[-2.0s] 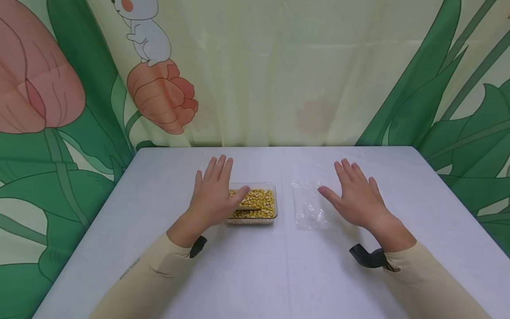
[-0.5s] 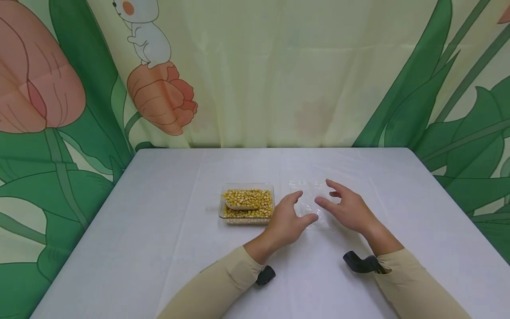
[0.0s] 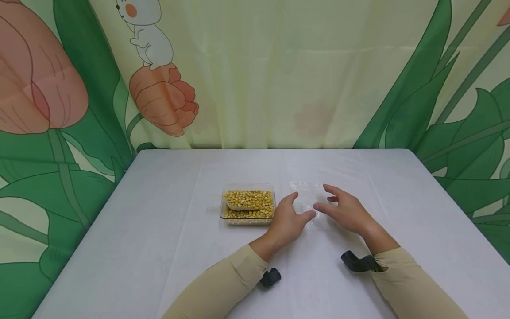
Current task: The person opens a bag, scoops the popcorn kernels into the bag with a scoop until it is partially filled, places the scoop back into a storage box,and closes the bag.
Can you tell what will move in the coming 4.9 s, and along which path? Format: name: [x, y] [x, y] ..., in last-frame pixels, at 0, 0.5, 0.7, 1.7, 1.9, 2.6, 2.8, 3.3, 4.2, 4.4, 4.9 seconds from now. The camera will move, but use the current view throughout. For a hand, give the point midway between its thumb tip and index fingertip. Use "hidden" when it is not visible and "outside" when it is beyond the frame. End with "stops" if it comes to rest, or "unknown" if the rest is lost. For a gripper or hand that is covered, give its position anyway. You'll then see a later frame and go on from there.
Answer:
clear plastic zip bag: [308, 204] [308, 204] [308, 204] [310, 205] [310, 204] [310, 195] [310, 194] [310, 192] [314, 194] [316, 196] [318, 195]
left hand: [309, 203] [306, 206] [306, 207] [309, 207] [308, 206] [305, 192] [304, 187] [305, 184] [309, 188] [312, 191] [313, 194]
right hand: [322, 195] [323, 200] [324, 202] [331, 199] [331, 195] [331, 188] [332, 187] [331, 186] [330, 179] [328, 178] [335, 171]

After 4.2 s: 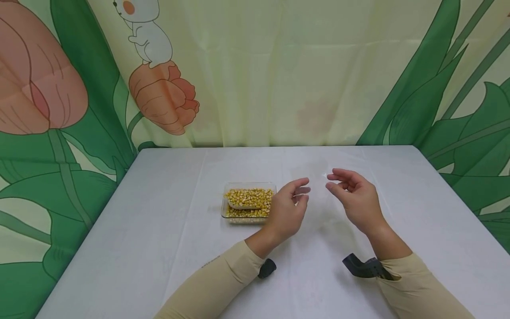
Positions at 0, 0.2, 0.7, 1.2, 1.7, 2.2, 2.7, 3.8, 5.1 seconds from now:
left hand: [311, 187] [314, 190] [315, 192] [308, 180] [302, 170] [314, 186] [316, 193] [316, 190] [311, 192]
right hand: [333, 177] [331, 177] [338, 169] [338, 173] [333, 179] [330, 176] [327, 177] [316, 184] [318, 189]

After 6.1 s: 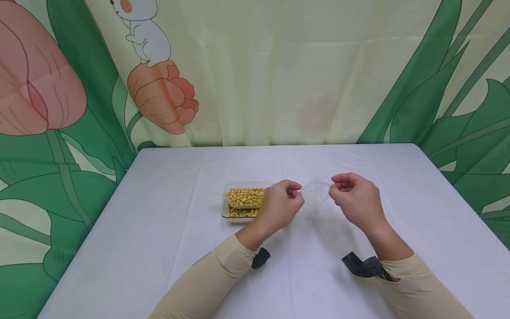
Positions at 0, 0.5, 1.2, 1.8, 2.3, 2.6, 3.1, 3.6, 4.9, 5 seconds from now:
clear plastic zip bag: [316, 195] [316, 197] [312, 198] [308, 198] [306, 200] [308, 202] stops
left hand: [303, 194] [301, 197] [303, 195] [306, 196] [309, 198] [312, 201] [306, 199] stops
right hand: [336, 185] [340, 184] [328, 186] [311, 197] [311, 199] [313, 199] [319, 193] [323, 192] [321, 199] [321, 199]

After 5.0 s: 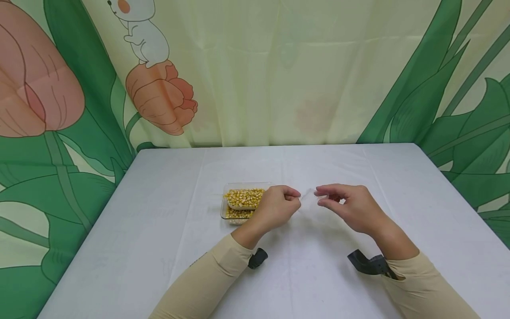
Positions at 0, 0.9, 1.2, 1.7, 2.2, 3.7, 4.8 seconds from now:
left hand: [302, 201] [296, 201] [295, 200] [294, 202] [290, 200] [221, 200] [215, 192]
right hand: [321, 199] [322, 196] [320, 193] [318, 194] [319, 193] [311, 190] [309, 190]

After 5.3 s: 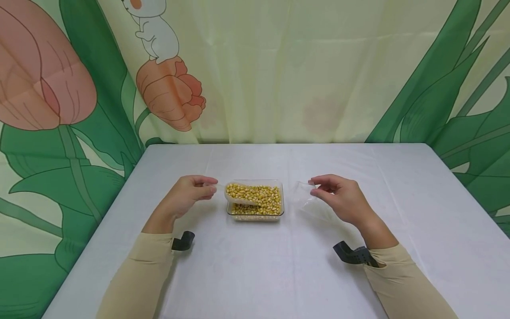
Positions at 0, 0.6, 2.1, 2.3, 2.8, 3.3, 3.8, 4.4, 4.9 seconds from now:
translucent plastic scoop: [241, 194] [235, 193] [252, 186] [258, 187] [270, 188] [275, 190] [278, 193] [280, 195] [280, 196]
left hand: [218, 186] [212, 187] [226, 184] [232, 184] [244, 184] [252, 185] [256, 188] stops
right hand: [315, 189] [314, 189] [311, 188] [310, 188] [307, 189] stops

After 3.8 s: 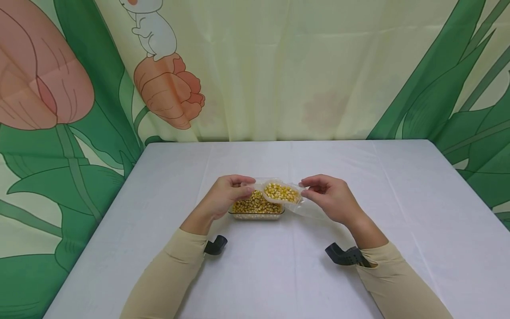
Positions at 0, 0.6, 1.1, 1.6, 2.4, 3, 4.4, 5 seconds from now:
translucent plastic scoop: [278, 191] [280, 194] [281, 195] [281, 195] [279, 194] [256, 187] [233, 191] [239, 191]
left hand: [257, 186] [260, 188] [260, 187] [261, 187] [260, 186] [232, 181] [212, 185] [222, 185]

